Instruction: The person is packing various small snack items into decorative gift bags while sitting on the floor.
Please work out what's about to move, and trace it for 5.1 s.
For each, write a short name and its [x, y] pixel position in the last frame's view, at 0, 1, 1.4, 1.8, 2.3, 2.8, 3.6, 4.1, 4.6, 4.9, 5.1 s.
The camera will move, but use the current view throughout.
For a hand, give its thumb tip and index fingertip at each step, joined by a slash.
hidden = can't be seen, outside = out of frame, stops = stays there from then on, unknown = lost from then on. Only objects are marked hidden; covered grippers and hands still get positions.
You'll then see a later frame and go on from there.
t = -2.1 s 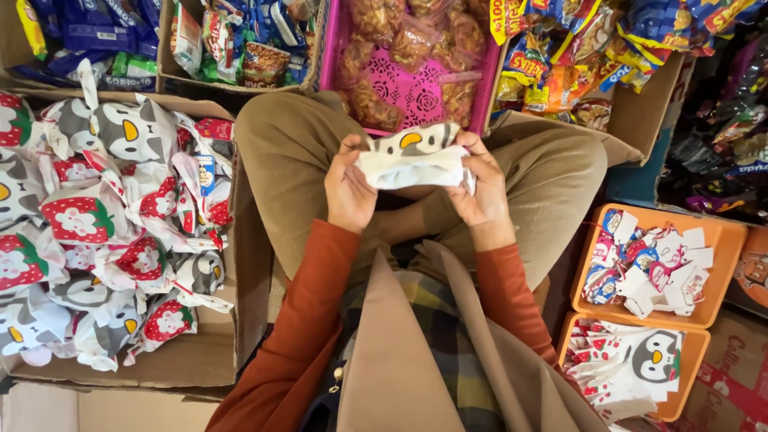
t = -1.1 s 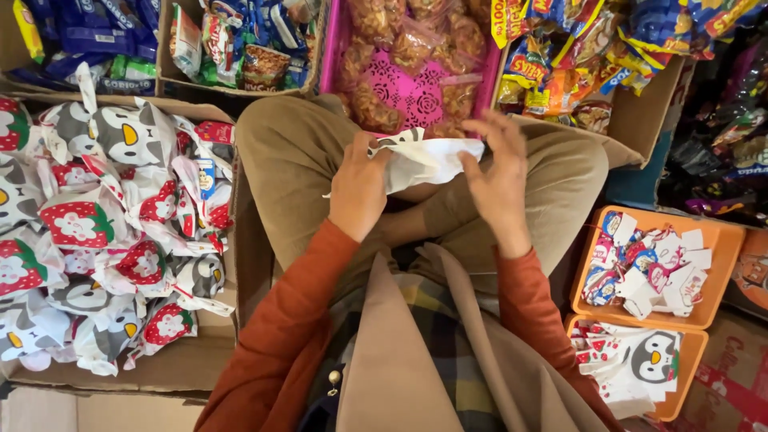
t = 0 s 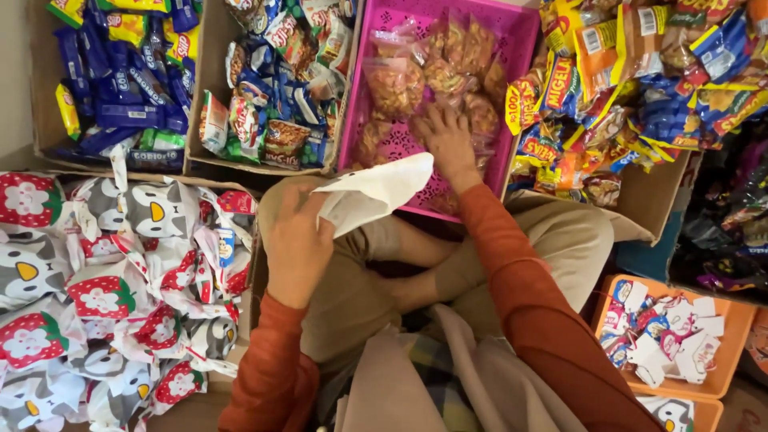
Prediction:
white penguin gift bag: [370, 194] [459, 250] [417, 251] [371, 236] [236, 217] [234, 188] [266, 199] [356, 236] [338, 263] [330, 266] [343, 270]
clear bag of brown snacks: [434, 118] [441, 274] [422, 271] [353, 256] [239, 231] [234, 203] [264, 217] hidden hidden hidden hidden
blue and green snack packet: hidden hidden hidden hidden hidden hidden [338, 123] [355, 260] [323, 273] [327, 274] [330, 274]
left hand: [321, 225]/[328, 198] [414, 275]/[424, 240] [403, 286]/[418, 246] [364, 275]/[375, 222] [246, 263]/[207, 213] [238, 238]/[203, 181] [263, 257]/[247, 195] [334, 296]/[332, 236] [313, 299]/[318, 246] [319, 292]/[322, 256] [325, 284]/[300, 252]
right hand: [422, 137]/[416, 123] [430, 282]/[447, 271] [420, 254]/[415, 250] [381, 244]/[372, 229] [386, 165]/[376, 157] [299, 127]/[299, 122] [350, 133]/[359, 110] [361, 267]/[387, 244] [331, 301]/[318, 292] [320, 295]/[319, 289] [325, 299]/[320, 290]

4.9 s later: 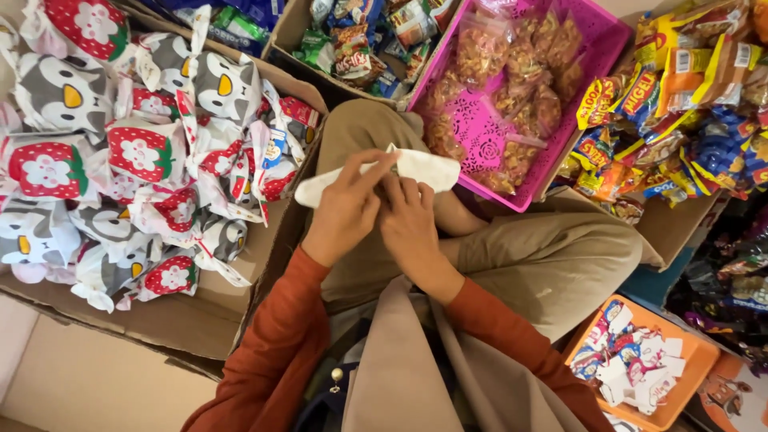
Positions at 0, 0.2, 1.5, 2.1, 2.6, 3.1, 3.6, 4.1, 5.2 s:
white penguin gift bag: [396, 172] [408, 179] [400, 106] outside outside [358, 148] [378, 190] [363, 197] [441, 229]
blue and green snack packet: [394, 176] [394, 179] [413, 101] outside outside [358, 92] [404, 208] hidden hidden
dark blue cookie packet: hidden hidden hidden hidden [224, 17] [392, 172] [448, 195] [388, 199] [441, 243]
left hand: [375, 195]/[397, 156] [382, 190]/[363, 154] [267, 45]/[262, 23] outside [226, 27]/[210, 7] [391, 177]/[399, 160] [387, 209]/[401, 183] [376, 197]/[388, 173] [436, 278]/[426, 233]
right hand: [377, 197]/[375, 192] [383, 200]/[377, 193] [443, 106]/[418, 90] outside outside [416, 181]/[403, 175] [439, 208]/[448, 195] [396, 211]/[401, 200] [451, 231]/[445, 224]

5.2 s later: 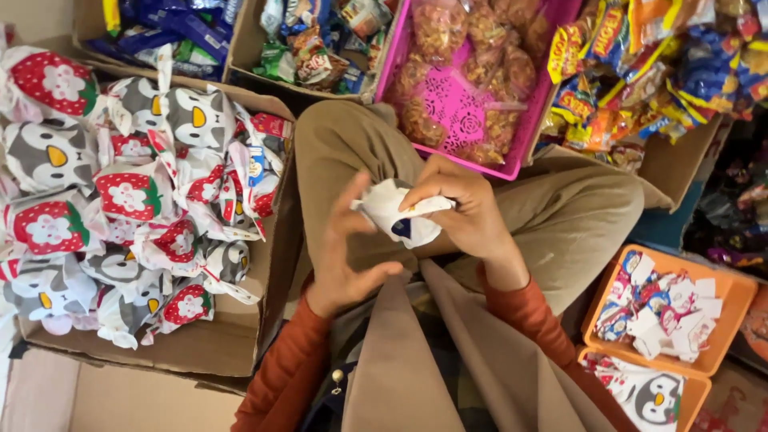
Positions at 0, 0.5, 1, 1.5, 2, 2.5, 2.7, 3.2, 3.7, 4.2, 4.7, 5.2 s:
white penguin gift bag: [400, 212] [445, 253] [458, 231] [568, 269] [606, 274] [563, 257] [562, 260] [555, 250] [474, 245] [467, 232] [455, 236] [462, 225]
paper gift tag with string: hidden hidden hidden hidden [617, 247] [712, 267] [735, 295] [632, 264] [505, 227] [521, 221] hidden hidden
left hand: [407, 263]/[387, 220] [450, 238]/[447, 250] [464, 211]/[457, 217] [580, 252]/[567, 260] [624, 265]/[632, 239] [584, 239]/[584, 242] [580, 241]/[581, 236] [593, 232]/[577, 251] [485, 227]/[485, 203] [466, 219]/[462, 228] [472, 230]/[477, 232] [477, 230]/[475, 229]
right hand: [408, 213]/[404, 207] [522, 157]/[521, 149] [692, 286]/[693, 283] [672, 276]/[679, 274] [637, 264]/[651, 259] [731, 291]/[743, 295] [754, 301]/[765, 301] [608, 222]/[614, 203] [507, 217]/[507, 184] [482, 218]/[488, 195] [474, 241]/[487, 236] [483, 226]/[500, 229]

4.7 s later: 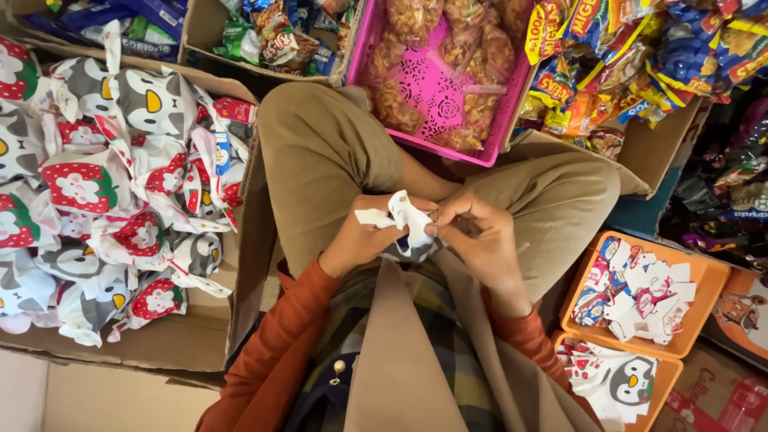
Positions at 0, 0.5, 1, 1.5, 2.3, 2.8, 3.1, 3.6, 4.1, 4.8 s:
white penguin gift bag: [406, 228] [413, 216] [407, 221] [392, 223] [355, 234] [339, 232] [340, 204] [327, 205] [329, 212] [323, 208]
paper gift tag with string: hidden hidden hidden [365, 186] [344, 201] [337, 211] hidden hidden hidden hidden
left hand: [419, 222]/[426, 223] [426, 222]/[424, 220] [402, 212]/[407, 202] [384, 216]/[389, 216] [363, 236]/[355, 234] [340, 216]/[347, 196] [348, 217]/[341, 181] [308, 180]/[323, 169] [315, 174]/[315, 141] [331, 197]/[330, 202]
right hand: [428, 232]/[440, 226] [436, 217]/[451, 219] [428, 192]/[418, 180] [405, 185]/[408, 185] [374, 198]/[373, 193] [344, 222]/[353, 220] [358, 188]/[358, 183] [370, 190]/[362, 156] [359, 198]/[351, 173] [353, 183]/[338, 189]

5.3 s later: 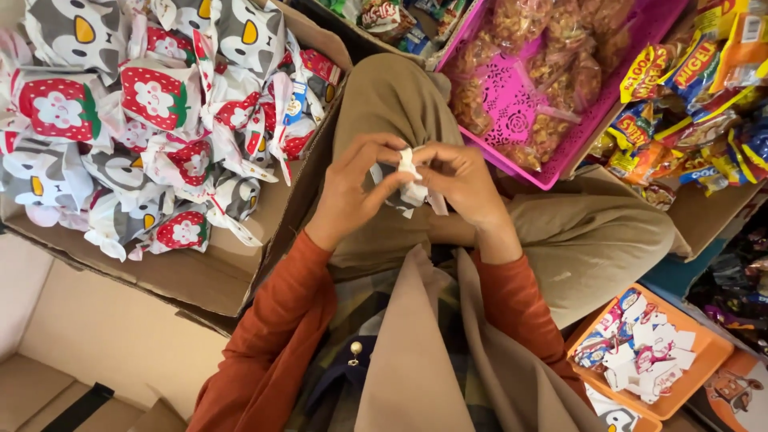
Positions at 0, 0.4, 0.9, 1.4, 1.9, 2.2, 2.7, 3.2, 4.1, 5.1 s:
white penguin gift bag: [406, 184] [418, 163] [418, 187] [167, 172] [134, 209] [145, 218] [142, 205] stops
paper gift tag with string: hidden hidden hidden hidden [89, 221] [110, 234] [106, 217] stops
white penguin gift bag: [614, 419] [614, 419] [614, 419] [614, 419] [614, 419] [614, 419] [614, 419] [614, 419] [656, 428] [595, 181]
left hand: [409, 175]/[397, 163] [388, 191]/[380, 194] [415, 220]/[416, 147] [171, 186]/[148, 167] [136, 215]/[114, 219] [155, 238]/[139, 235] [236, 126]/[223, 105] [427, 83]/[419, 38] [389, 77]/[380, 40] [520, 197]/[536, 198]
right hand: [408, 175]/[405, 166] [465, 118]/[467, 102] [448, 127]/[447, 113] [570, 144]/[571, 135] [571, 159]/[569, 152] [610, 170]/[609, 158] [625, 185]/[626, 175] [697, 366]/[715, 363] [647, 408]/[635, 415] [537, 192]/[551, 195]

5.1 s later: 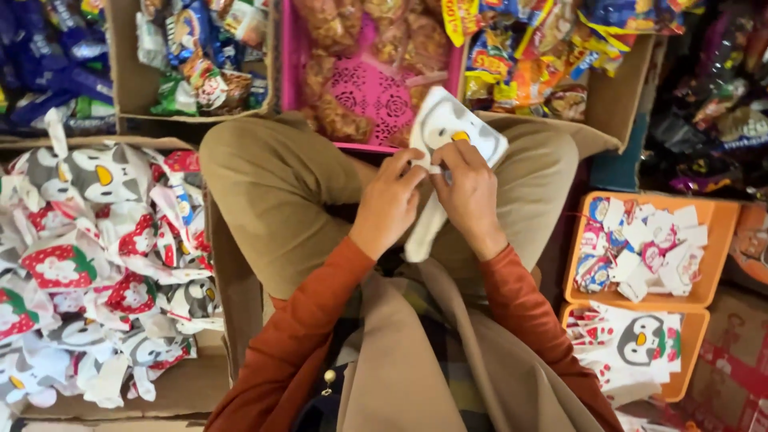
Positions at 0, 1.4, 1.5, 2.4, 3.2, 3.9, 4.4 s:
white penguin gift bag: [454, 142] [410, 167] [408, 166] [427, 170] [403, 161] [325, 154] [261, 142]
left hand: [414, 183]/[423, 179] [347, 158]/[355, 162] [336, 156]/[344, 159] [415, 188]/[397, 153] [374, 171]/[393, 158] [282, 189]/[286, 157] [215, 182]/[216, 149]
right hand: [431, 169]/[439, 168] [465, 150]/[459, 143] [463, 146]/[458, 139] [482, 150]/[481, 139] [431, 160]/[435, 154] [405, 107]/[402, 92] [316, 112]/[303, 100]

